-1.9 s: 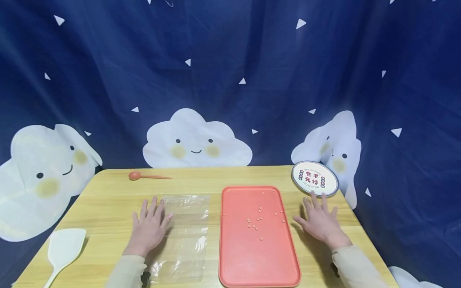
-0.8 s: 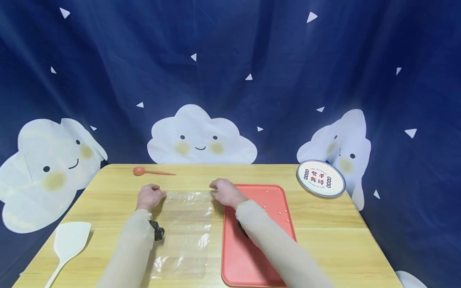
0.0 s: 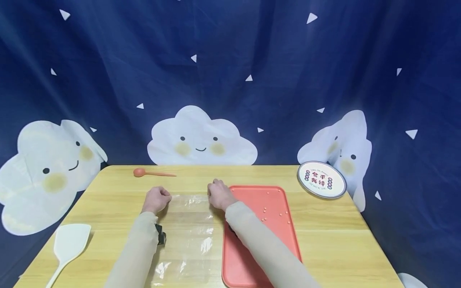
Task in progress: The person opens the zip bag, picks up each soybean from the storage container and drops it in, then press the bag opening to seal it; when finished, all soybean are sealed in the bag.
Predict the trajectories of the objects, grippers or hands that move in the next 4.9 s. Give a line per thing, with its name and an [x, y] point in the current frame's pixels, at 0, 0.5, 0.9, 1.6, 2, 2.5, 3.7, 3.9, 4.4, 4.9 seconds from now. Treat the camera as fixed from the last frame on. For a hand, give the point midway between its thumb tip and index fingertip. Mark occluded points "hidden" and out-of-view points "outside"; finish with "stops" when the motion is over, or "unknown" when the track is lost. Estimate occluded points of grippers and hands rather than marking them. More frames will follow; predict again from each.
clear plastic zip bag: [185, 238] [182, 237] [192, 228] [220, 239] [230, 244] [233, 244] [237, 245] [237, 245] [241, 236] [237, 231]
left hand: [166, 199] [159, 193] [161, 196] [202, 200] [212, 202] [216, 197] [238, 211] [239, 215] [238, 232] [235, 228]
right hand: [209, 198] [208, 196] [222, 193] [243, 199] [250, 209] [249, 211] [246, 202] [248, 197] [248, 189] [245, 189]

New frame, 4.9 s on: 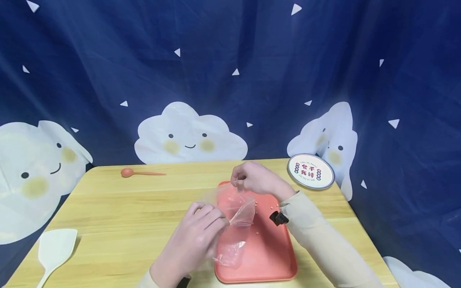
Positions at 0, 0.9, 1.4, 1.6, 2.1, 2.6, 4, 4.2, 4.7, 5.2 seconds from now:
clear plastic zip bag: [227, 228] [215, 231] [185, 231] [181, 224] [183, 226] stops
small yellow soybean: [257, 234] [257, 234] [257, 234] [257, 234] [256, 233] [244, 220] hidden hidden hidden hidden
left hand: [224, 225] [184, 205] [148, 203] [145, 201] [156, 216] [162, 218] stops
right hand: [235, 185] [224, 195] [252, 210] [256, 223] [255, 234] [242, 221] [225, 200] [243, 210] [251, 224] [252, 223]

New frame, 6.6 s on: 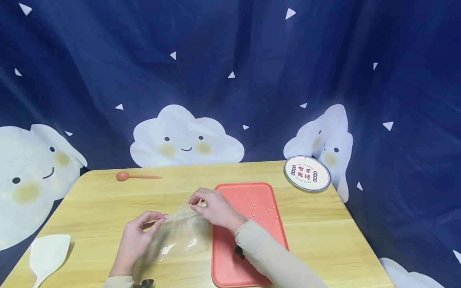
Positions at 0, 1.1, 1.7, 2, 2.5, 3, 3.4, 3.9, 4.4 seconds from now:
small yellow soybean: hidden hidden [253, 216] [253, 215] [248, 208] [214, 196] [190, 200] hidden hidden
right hand: [187, 206] [240, 205] [252, 217] [252, 217] [248, 209] [212, 198] [188, 201] [184, 204] [215, 199]

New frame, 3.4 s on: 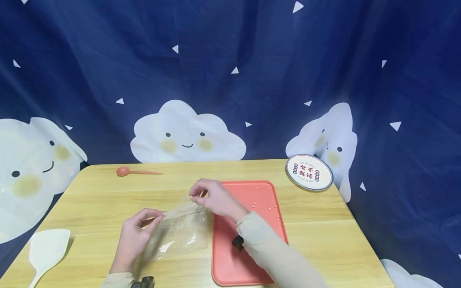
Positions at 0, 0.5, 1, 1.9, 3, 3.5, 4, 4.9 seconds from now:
small yellow soybean: hidden hidden hidden [252, 215] [245, 208] [216, 196] [187, 202] hidden
right hand: [189, 199] [184, 202] [216, 198] [250, 216] [244, 210] [213, 197] [184, 203] [226, 203]

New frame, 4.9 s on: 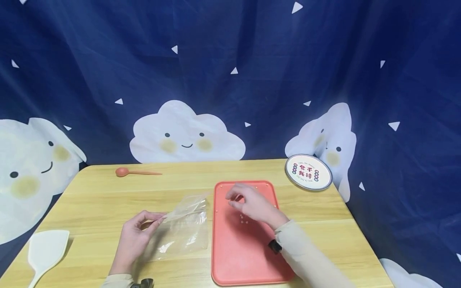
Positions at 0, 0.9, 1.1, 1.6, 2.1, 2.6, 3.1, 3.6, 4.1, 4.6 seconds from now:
small yellow soybean: [246, 222] [247, 223] [247, 223] [247, 222] [236, 211] [203, 197] [186, 207] hidden hidden hidden
right hand: [225, 203] [244, 224] [245, 224] [246, 223] [234, 212] [201, 200] [184, 208] [200, 204] [236, 211] [239, 223]

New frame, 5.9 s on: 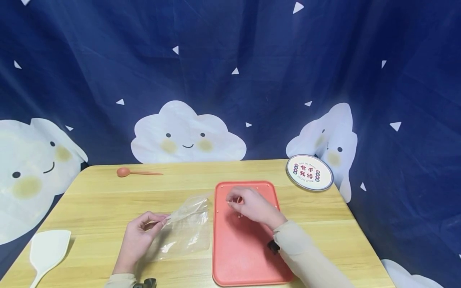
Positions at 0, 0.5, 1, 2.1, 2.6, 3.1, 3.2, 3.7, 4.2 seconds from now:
small yellow soybean: [228, 202] [201, 197] [190, 206] hidden hidden hidden hidden hidden hidden
small yellow soybean: [242, 216] [242, 216] [242, 216] [242, 216] [242, 216] [242, 215] [242, 214] [224, 197] [194, 202]
right hand: [226, 205] [198, 199] [188, 206] [238, 210] [240, 219] [242, 217] [242, 216] [221, 201] [192, 204]

